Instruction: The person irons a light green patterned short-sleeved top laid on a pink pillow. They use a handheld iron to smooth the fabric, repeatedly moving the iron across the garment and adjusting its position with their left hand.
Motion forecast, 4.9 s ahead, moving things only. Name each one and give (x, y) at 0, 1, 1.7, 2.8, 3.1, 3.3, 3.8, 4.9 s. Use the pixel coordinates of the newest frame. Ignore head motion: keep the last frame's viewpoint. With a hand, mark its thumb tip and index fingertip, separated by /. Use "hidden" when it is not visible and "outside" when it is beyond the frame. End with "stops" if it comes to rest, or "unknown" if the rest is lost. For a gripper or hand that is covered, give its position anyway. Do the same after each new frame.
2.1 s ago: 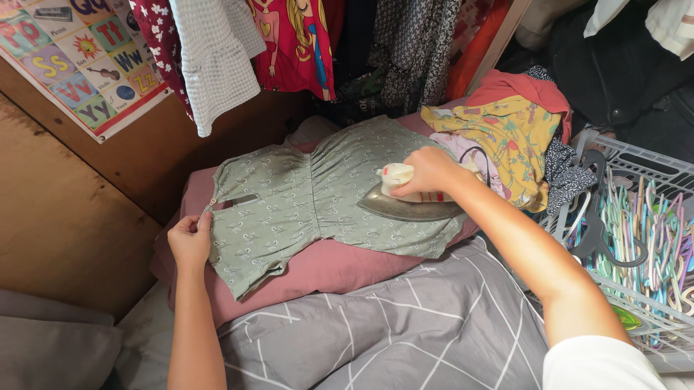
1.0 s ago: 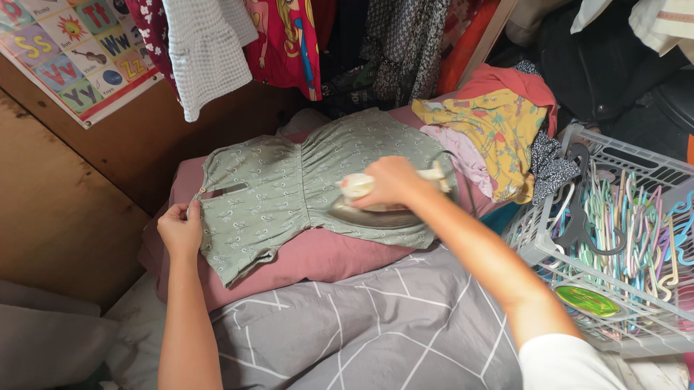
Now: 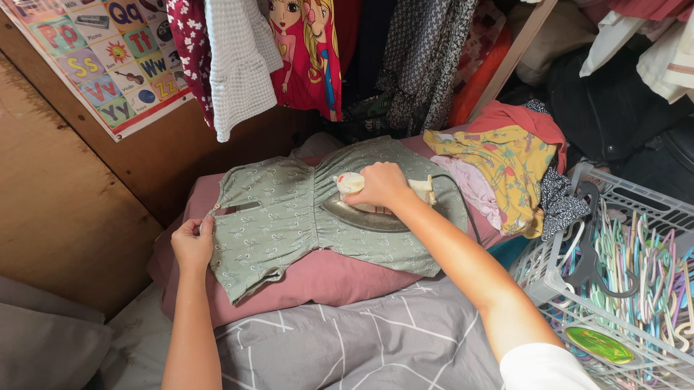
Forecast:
clothes iron with cream handle: (373, 209) (390, 175) (378, 175) (387, 215) (316, 223) (296, 227) (278, 231) (291, 194)
light green patterned top: (318, 212) (325, 211) (324, 212) (323, 212) (345, 204) (344, 207) (349, 208) (338, 212)
right hand: (347, 204)/(369, 188) (369, 167)/(388, 152) (359, 167)/(377, 151) (363, 213)/(386, 196) (287, 220)/(306, 204) (269, 230)/(291, 208) (250, 235)/(274, 213) (260, 192)/(283, 172)

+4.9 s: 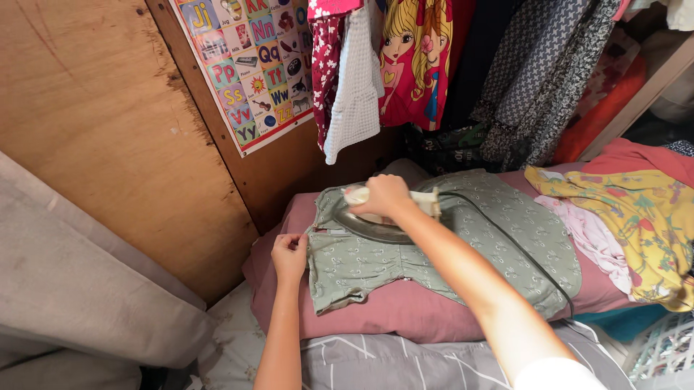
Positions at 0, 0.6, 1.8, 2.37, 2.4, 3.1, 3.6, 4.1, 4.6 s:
clothes iron with cream handle: (382, 220) (404, 232) (448, 248) (483, 246) (478, 248) (449, 255) (361, 250) (390, 257) (432, 257)
light green patterned top: (425, 244) (424, 247) (408, 244) (412, 241) (411, 241) (408, 235) (429, 237) (433, 236) (426, 235)
right hand: (353, 214)/(375, 197) (380, 226)/(400, 209) (423, 239)/(447, 224) (460, 240)/(481, 223) (453, 242)/(475, 224) (421, 240)/(448, 227) (332, 244)/(354, 226) (367, 258)/(384, 237) (401, 250)/(423, 233)

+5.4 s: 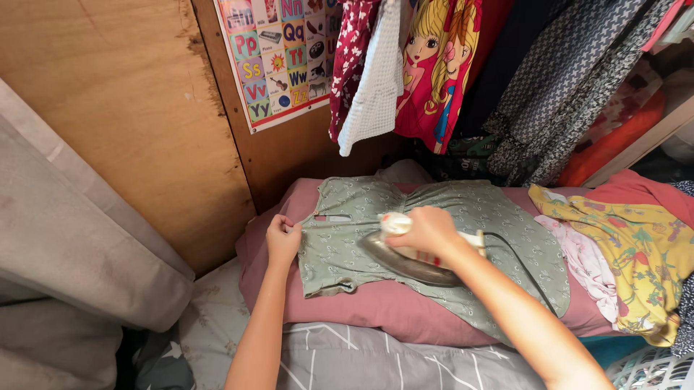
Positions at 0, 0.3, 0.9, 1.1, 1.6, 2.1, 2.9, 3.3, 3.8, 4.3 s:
clothes iron with cream handle: (413, 258) (414, 229) (359, 207) (379, 213) (415, 249) (364, 251) (348, 248) (344, 247) (405, 266) (376, 264)
light green patterned top: (418, 241) (421, 245) (427, 244) (427, 244) (418, 236) (428, 249) (425, 252) (425, 247) (426, 245) (434, 242)
left hand: (298, 225)/(291, 227) (326, 195)/(310, 204) (316, 193)/(311, 195) (314, 194)/(310, 197) (307, 228)/(291, 221) (318, 301)/(315, 296) (316, 295)/(307, 292) (314, 297)/(305, 292) (305, 278)/(302, 288) (306, 231)/(296, 226)
right hand: (388, 246)/(413, 232) (388, 209)/(413, 204) (336, 192)/(361, 180) (352, 199)/(376, 185) (394, 242)/(415, 230) (330, 232)/(359, 231) (317, 232)/(346, 221) (317, 235)/(345, 223) (382, 256)/(402, 240) (348, 257)/(375, 238)

